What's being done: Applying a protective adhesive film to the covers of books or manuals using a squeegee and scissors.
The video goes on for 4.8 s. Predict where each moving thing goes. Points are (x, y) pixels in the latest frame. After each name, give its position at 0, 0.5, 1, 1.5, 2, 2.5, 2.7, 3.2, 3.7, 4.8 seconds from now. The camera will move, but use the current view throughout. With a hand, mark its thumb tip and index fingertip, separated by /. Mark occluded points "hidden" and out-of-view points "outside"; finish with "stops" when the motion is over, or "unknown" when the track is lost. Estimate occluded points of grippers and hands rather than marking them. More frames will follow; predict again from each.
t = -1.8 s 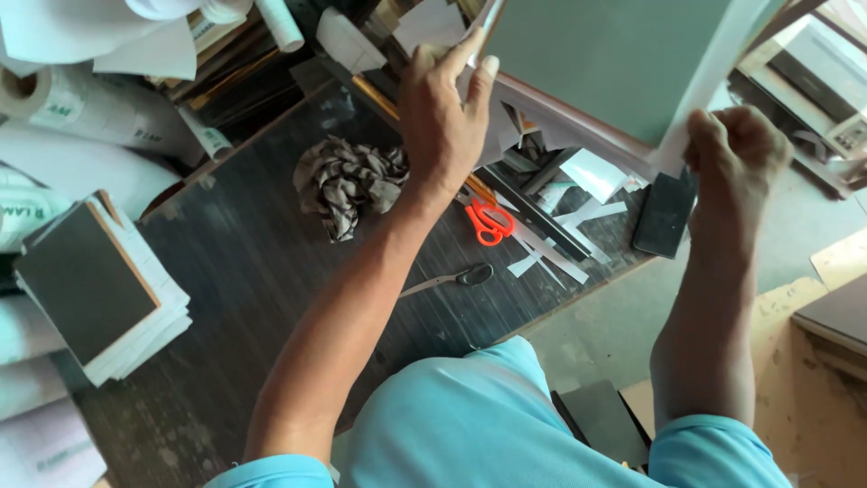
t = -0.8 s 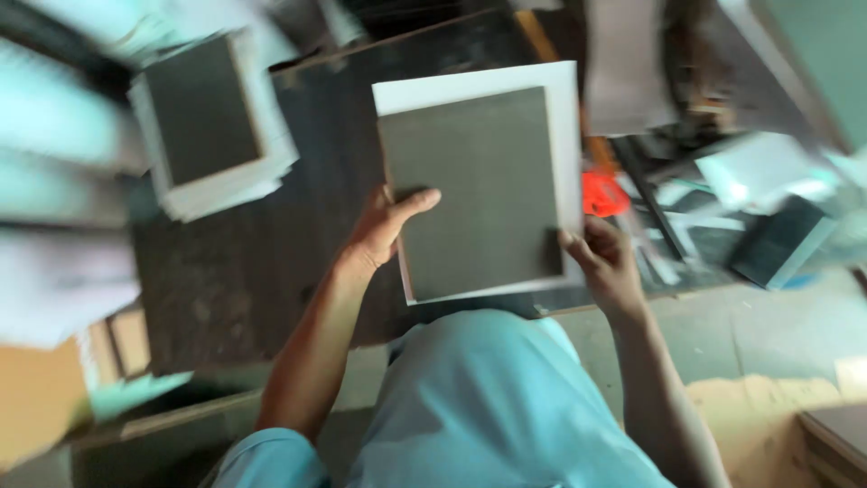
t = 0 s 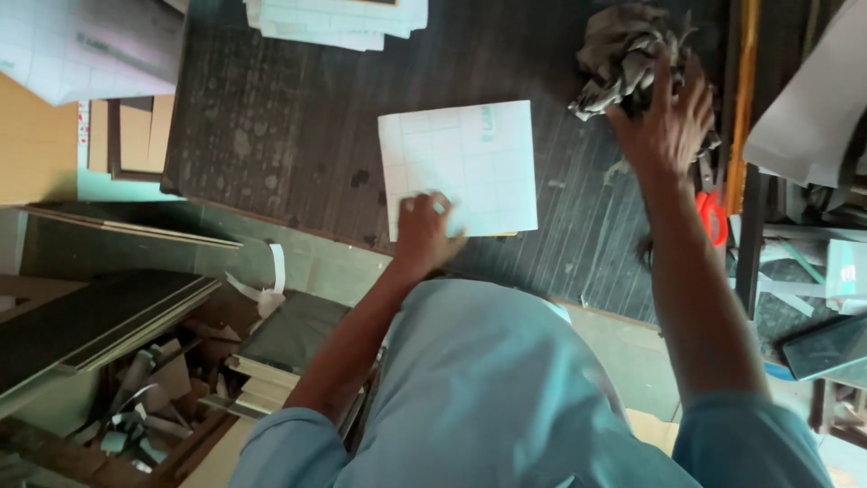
white grid-backed adhesive film sheet: (458, 169) (467, 172) (476, 168) (466, 176) (420, 154) (263, 147) (310, 124) (445, 163) (470, 165) (466, 157)
crumpled patterned cloth: (637, 65) (558, 120) (642, 159) (524, 114) (529, 150) (641, 137) (455, 176) (673, 136) stops
black-handled scissor blade: (649, 251) (649, 251) (649, 251) (649, 251) (649, 251) (649, 251) (649, 251) (649, 251) hidden (631, 224)
left hand: (462, 230)/(455, 200) (423, 195)/(389, 184) (425, 191)/(405, 185) (421, 193)/(404, 190) (358, 170)/(354, 180) (200, 205)/(193, 202) (236, 182)/(230, 182) (374, 179)/(369, 173) (401, 178)/(396, 174) (532, 208)/(516, 146)
right hand: (611, 107)/(672, 50) (557, 121)/(556, 105) (639, 155)/(653, 124) (514, 145)/(529, 109) (520, 169)/(518, 165) (602, 146)/(613, 133) (432, 184)/(428, 172) (682, 163)/(712, 131) (687, 245)/(720, 212) (571, 227)/(564, 216)

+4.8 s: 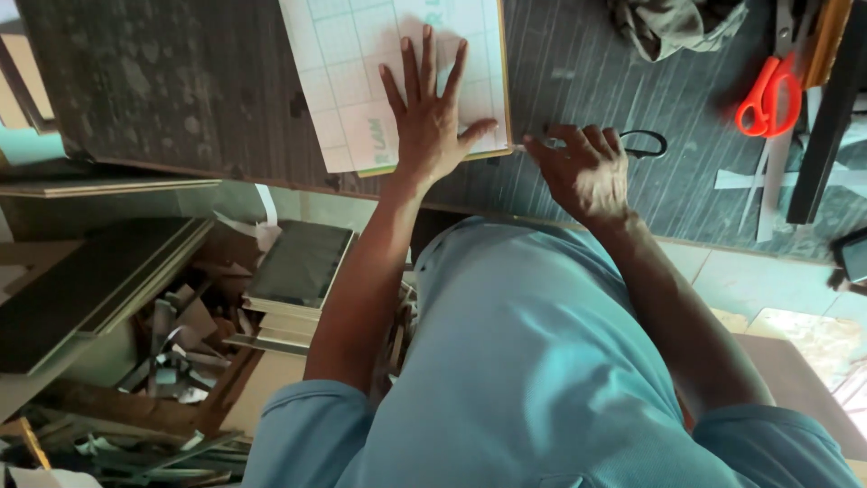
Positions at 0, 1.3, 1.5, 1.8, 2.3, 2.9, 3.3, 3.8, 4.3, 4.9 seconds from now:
white grid-backed adhesive film sheet: (400, 70) (411, 68) (409, 68) (407, 68) (408, 58) (413, 58) (419, 65) (420, 82) (415, 74) (409, 69)
black-handled scissor blade: (616, 142) (619, 152) (623, 153) (623, 154) (624, 149) (615, 102) (612, 76) (615, 133) (617, 181) (609, 190)
left hand: (496, 128)/(461, 47) (504, 152)/(479, 58) (502, 151)/(496, 126) (495, 146)/(497, 130) (498, 146)/(489, 74) (502, 149)/(494, 52) (502, 156)/(484, 38) (494, 50)/(480, 26) (498, 5)/(484, 3) outside
right hand: (538, 153)/(527, 140) (548, 152)/(536, 140) (549, 154)/(539, 142) (549, 160)/(537, 149) (547, 136)/(530, 121) (534, 75)/(522, 50) (531, 35)/(521, 18) outside (533, 189)/(529, 177) (483, 149)/(505, 121)

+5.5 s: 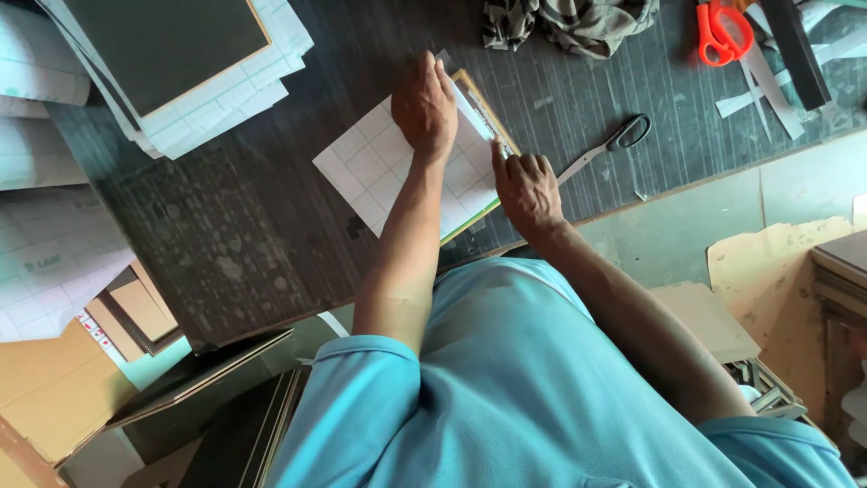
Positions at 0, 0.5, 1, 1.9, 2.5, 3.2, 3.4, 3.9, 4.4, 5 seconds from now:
white grid-backed adhesive film sheet: (406, 160) (410, 162) (415, 156) (417, 157) (439, 217) (451, 150) (450, 149) (452, 149) (452, 153) (443, 150)
left hand: (437, 60)/(430, 58) (447, 86)/(437, 79) (455, 101)/(448, 57) (522, 192)/(513, 150) (470, 143)/(444, 122) (473, 69)/(456, 68) (473, 65)/(457, 66) (475, 66)/(456, 64) (474, 67)/(456, 62) (523, 141)/(522, 99)
right hand: (513, 171)/(500, 139) (506, 166)/(489, 130) (521, 174)/(511, 141) (529, 179)/(530, 173) (541, 203)/(546, 186) (549, 163)/(561, 166) (551, 161)/(559, 167) (557, 158)/(562, 168) (556, 164)/(565, 150) (561, 201)/(551, 153)

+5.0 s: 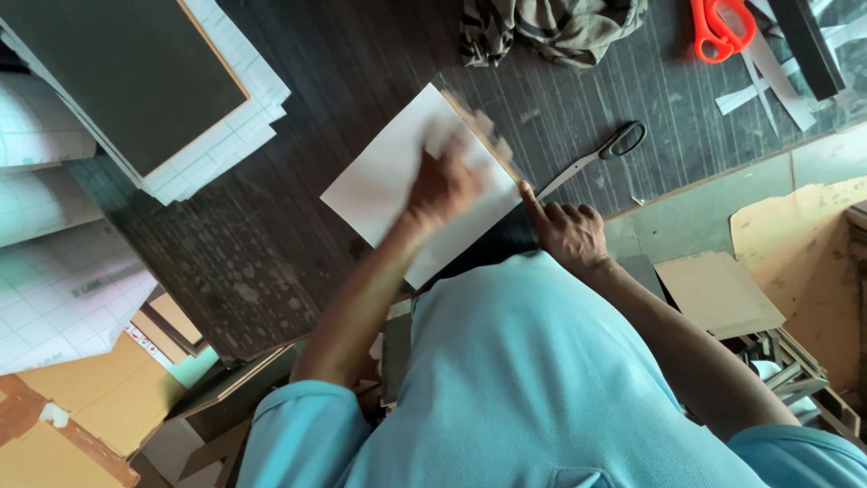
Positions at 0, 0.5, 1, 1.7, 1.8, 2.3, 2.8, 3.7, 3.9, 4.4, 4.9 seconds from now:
board with colourful picture and dark back: (481, 138) (481, 138) (481, 138) (485, 139) (490, 137) (349, 99) (156, 47) stops
white grid-backed adhesive film sheet: (421, 186) (430, 199) (435, 201) (435, 191) (437, 190) (367, 181) (247, 50) stops
black-handled scissor blade: (597, 155) (597, 155) (597, 155) (597, 155) (597, 155) (597, 155) (597, 155) (607, 121) (637, 127) stops
left hand: (496, 176)/(490, 137) (479, 182)/(492, 139) (456, 128)/(447, 92) (407, 244)/(386, 245) (407, 242)/(403, 246) (341, 268)/(325, 254) (238, 208)/(221, 175) (378, 230)/(355, 216) (421, 197)/(406, 181) outside outside
right hand: (544, 227)/(527, 184) (543, 234)/(533, 190) (544, 233)/(534, 193) (548, 211)/(526, 188) (553, 208)/(529, 187) (546, 219)/(530, 195) (547, 223)/(531, 193) (638, 140)/(627, 119) (791, 96)/(796, 75) outside outside

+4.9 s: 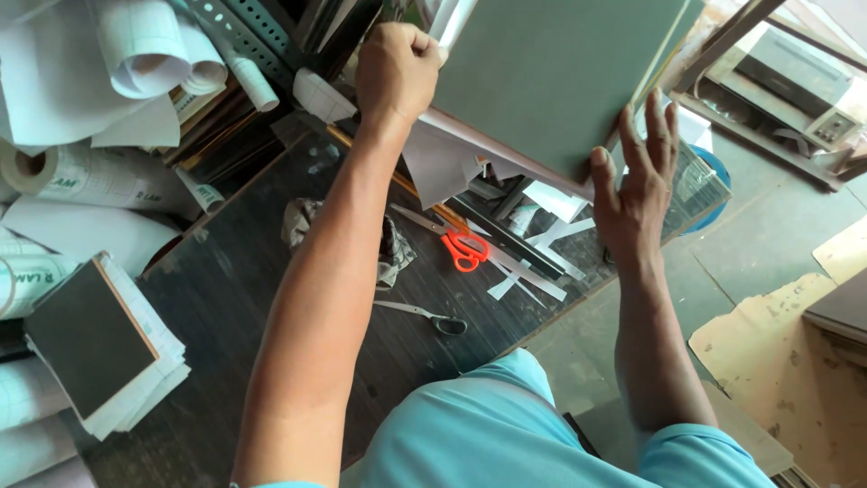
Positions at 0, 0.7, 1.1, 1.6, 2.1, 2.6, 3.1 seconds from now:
crumpled patterned cloth: (339, 241) (339, 241) (339, 241) (309, 261) (326, 401) (366, 227) (320, 262)
white grid-backed adhesive film sheet: hidden hidden (198, 456) (263, 466) (275, 426) (276, 427) (274, 438)
right hand: (598, 150)/(625, 107) (496, 252)/(509, 222) (412, 340)/(397, 330) (289, 341)/(255, 307) (331, 413)/(324, 405) (335, 305)/(336, 289) (318, 299)/(308, 283)

